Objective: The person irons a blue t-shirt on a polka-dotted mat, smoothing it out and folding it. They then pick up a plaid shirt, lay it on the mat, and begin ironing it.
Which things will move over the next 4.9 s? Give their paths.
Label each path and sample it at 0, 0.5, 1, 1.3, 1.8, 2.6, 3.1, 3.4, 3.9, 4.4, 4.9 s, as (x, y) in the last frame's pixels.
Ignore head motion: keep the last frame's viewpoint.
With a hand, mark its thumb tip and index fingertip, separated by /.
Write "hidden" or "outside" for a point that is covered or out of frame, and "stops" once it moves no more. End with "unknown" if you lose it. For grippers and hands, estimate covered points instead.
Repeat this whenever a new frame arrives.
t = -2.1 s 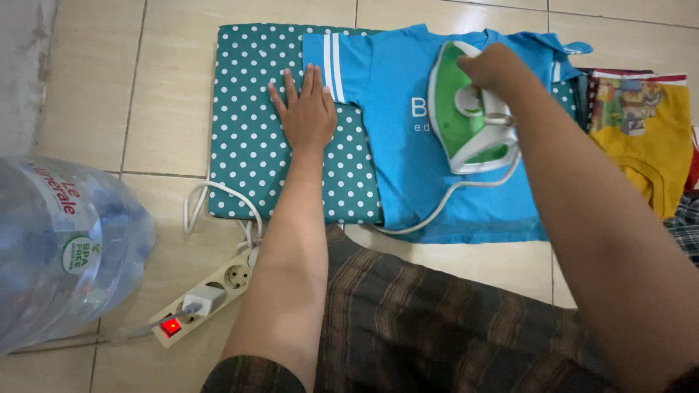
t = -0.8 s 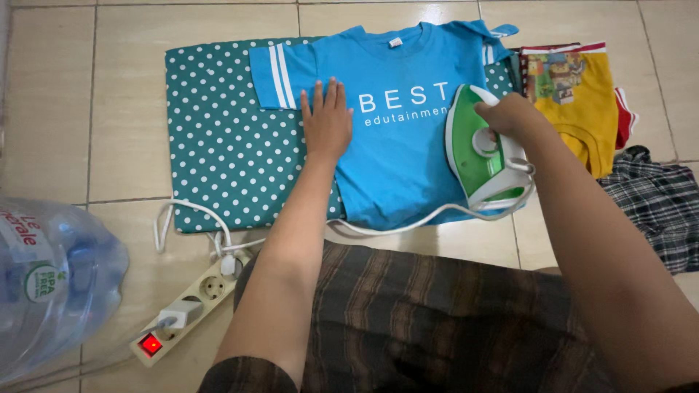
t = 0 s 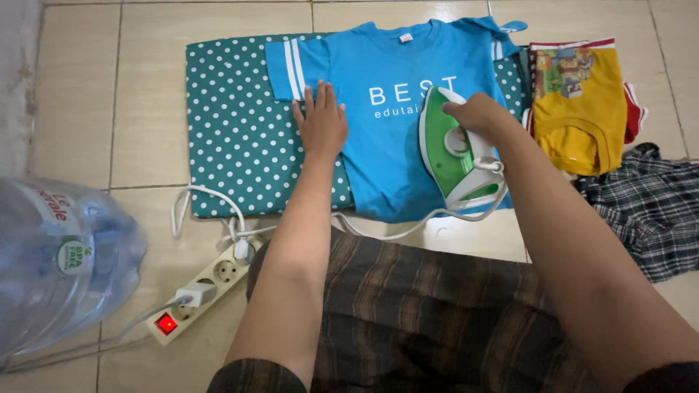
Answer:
green and white iron: (459, 148) (398, 148) (222, 78) (210, 102) (212, 111) stops
blue t-shirt: (410, 120) (410, 120) (410, 120) (410, 120) (410, 120) (412, 127) (411, 91) (408, 94) (412, 98) (416, 104) (415, 108)
left hand: (342, 107)/(327, 84) (280, 96)/(264, 79) (226, 124)/(230, 115) (237, 131)/(236, 128) (310, 134)/(301, 121) (332, 102)/(312, 113) (337, 53)/(301, 44) (346, 136)/(324, 128) (330, 139)/(321, 130) (380, 180)/(379, 168) (351, 146)/(350, 139)
right hand: (445, 108)/(465, 127) (376, 109)/(401, 118) (247, 118)/(246, 97) (241, 144)/(241, 125) (384, 125)/(385, 113) (472, 93)/(489, 94) (469, 65)/(494, 60) (477, 133)/(507, 128) (494, 147)/(524, 130) (430, 185)/(423, 177) (368, 140)/(360, 134)

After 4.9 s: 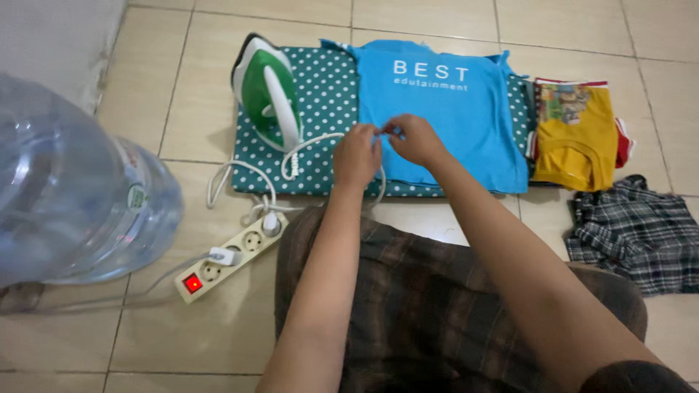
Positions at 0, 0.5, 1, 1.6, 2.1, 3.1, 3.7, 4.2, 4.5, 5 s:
green and white iron: (268, 94) (265, 86) (326, 82) (433, 161) (440, 164) (509, 172) (475, 163) (432, 150) (431, 157) (461, 164)
blue t-shirt: (439, 118) (439, 118) (439, 118) (439, 118) (439, 118) (439, 118) (439, 118) (439, 118) (439, 118) (430, 104)
left hand: (377, 140)/(376, 134) (284, 126)/(283, 110) (283, 119)/(283, 113) (371, 132)/(371, 130) (384, 144)/(381, 126) (429, 151)/(419, 123) (361, 126)/(350, 108) (335, 120)/(324, 105) (363, 142)/(344, 145) (364, 167)/(345, 158)
right hand: (391, 138)/(384, 133) (288, 135)/(282, 120) (323, 97)/(326, 93) (421, 126)/(427, 139) (431, 130)/(442, 144) (509, 143)/(520, 159) (468, 131)/(479, 149) (421, 116)/(433, 133) (421, 126)/(436, 139) (453, 133)/(466, 153)

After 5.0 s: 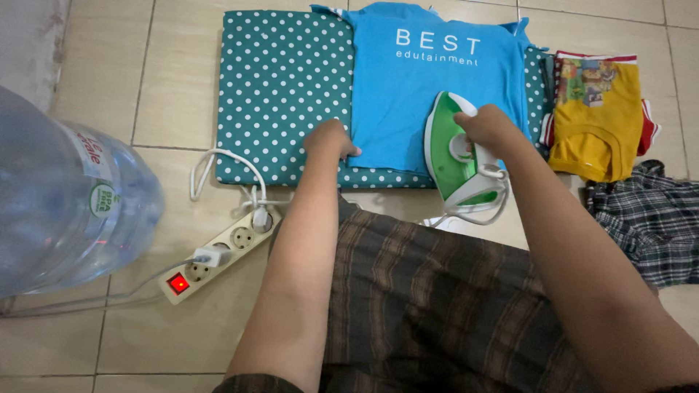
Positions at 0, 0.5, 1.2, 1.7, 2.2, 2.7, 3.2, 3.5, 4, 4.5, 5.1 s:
green and white iron: (463, 152) (425, 133) (348, 121) (270, 58) (266, 75) stops
blue t-shirt: (435, 87) (441, 93) (441, 93) (441, 93) (441, 93) (443, 93) (456, 95) (475, 104) (496, 154) (496, 177) (522, 167)
left hand: (358, 154)/(338, 143) (315, 101)/(313, 108) (271, 73)/(276, 77) (264, 84)/(265, 86) (324, 93)/(322, 86) (356, 124)/(340, 112) (400, 104)/(399, 117) (401, 93)/(411, 109) (485, 122)/(489, 96) (481, 121)/(477, 74) (552, 106)/(573, 67)
right hand: (456, 117)/(469, 139) (418, 94)/(430, 112) (330, 84)/(350, 93) (276, 115)/(278, 90) (374, 109)/(367, 93) (366, 155)/(373, 155) (402, 127)/(403, 109) (438, 141)/(438, 130) (488, 111)/(503, 82) (546, 78)/(536, 82) (557, 117)/(561, 89)

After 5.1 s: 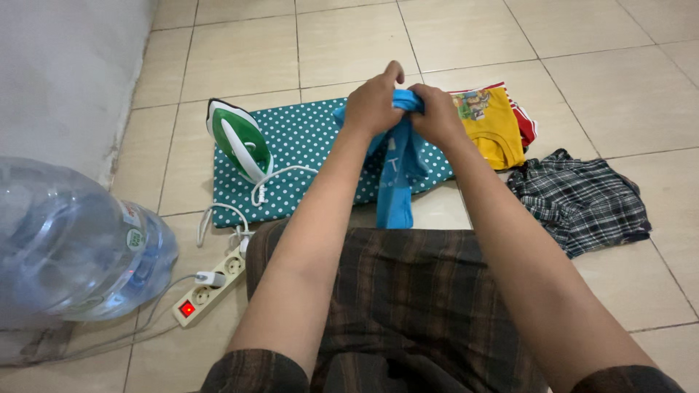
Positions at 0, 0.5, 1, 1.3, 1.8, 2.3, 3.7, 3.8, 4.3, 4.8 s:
blue t-shirt: (396, 147) (398, 135) (396, 125) (398, 132) (396, 144) (408, 128) (373, 131) (371, 131) (372, 128) (362, 131)
left hand: (398, 104)/(397, 79) (367, 101)/(372, 90) (400, 117)/(390, 74) (384, 133)/(375, 131) (359, 93)/(352, 95) (329, 91)/(322, 81) (306, 116)/(300, 118) (299, 107)/(288, 104) (320, 155)/(310, 147) (319, 191)/(321, 189)
right hand: (412, 112)/(407, 96) (434, 99)/(433, 85) (421, 81)/(412, 62) (432, 68)/(426, 61) (458, 88)/(460, 91) (508, 70)/(500, 85) (415, 156)/(433, 131) (414, 157)/(433, 132) (410, 155)/(421, 137) (315, 162)/(313, 160)

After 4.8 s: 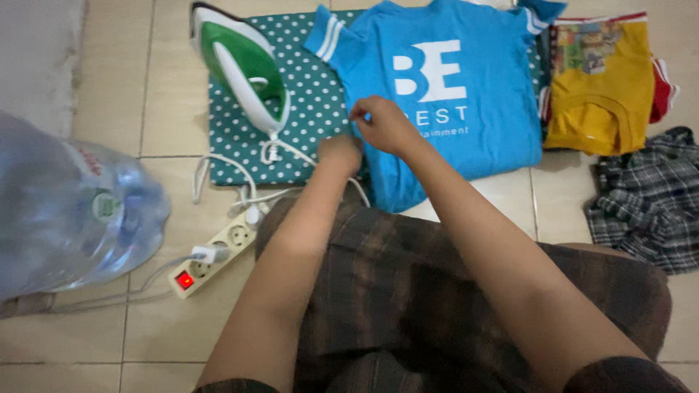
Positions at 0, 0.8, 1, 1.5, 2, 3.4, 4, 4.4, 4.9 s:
green and white iron: (242, 69) (272, 55) (307, 45) (474, 66) (490, 124) (440, 126) (518, 125) (523, 126) (467, 97)
left hand: (355, 154)/(356, 150) (337, 127)/(336, 117) (317, 115)/(315, 110) (356, 116)/(351, 122) (389, 123)/(382, 124) (352, 119)/(343, 122) (373, 99)/(367, 79) (440, 103)/(432, 72) (351, 58)/(350, 33)
right hand: (356, 123)/(352, 118) (284, 93)/(285, 66) (307, 79)/(309, 57) (480, 37)/(484, 41) (490, 93)/(496, 103) (427, 95)/(438, 104) (516, 93)/(537, 100) (521, 96)/(537, 100) (460, 68)/(473, 78)

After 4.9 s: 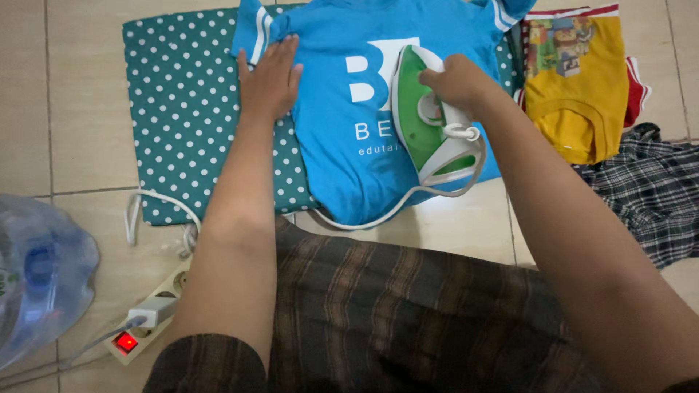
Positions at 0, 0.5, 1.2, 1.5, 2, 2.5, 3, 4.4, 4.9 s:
green and white iron: (433, 114) (394, 144) (451, 170) (490, 157) (476, 145) (156, 84) (124, 98) (142, 125) (142, 125)
blue t-shirt: (388, 104) (388, 104) (388, 104) (388, 104) (388, 104) (388, 104) (388, 104) (432, 123) (431, 99)
left hand: (297, 66)/(293, 35) (255, 74)/(242, 49) (338, 122)/(329, 96) (403, 142)/(390, 106) (333, 117)/(327, 106) (232, 160)/(208, 135) (188, 159)/(177, 141) (320, 132)/(326, 106) (347, 125)/(342, 75)
right hand: (423, 78)/(438, 87) (374, 109)/(393, 105) (439, 132)/(460, 126) (487, 120)/(507, 123) (476, 107)/(484, 120) (200, 123)/(204, 97) (166, 149)/(171, 112) (487, 159)/(474, 133) (465, 154)/(466, 144)

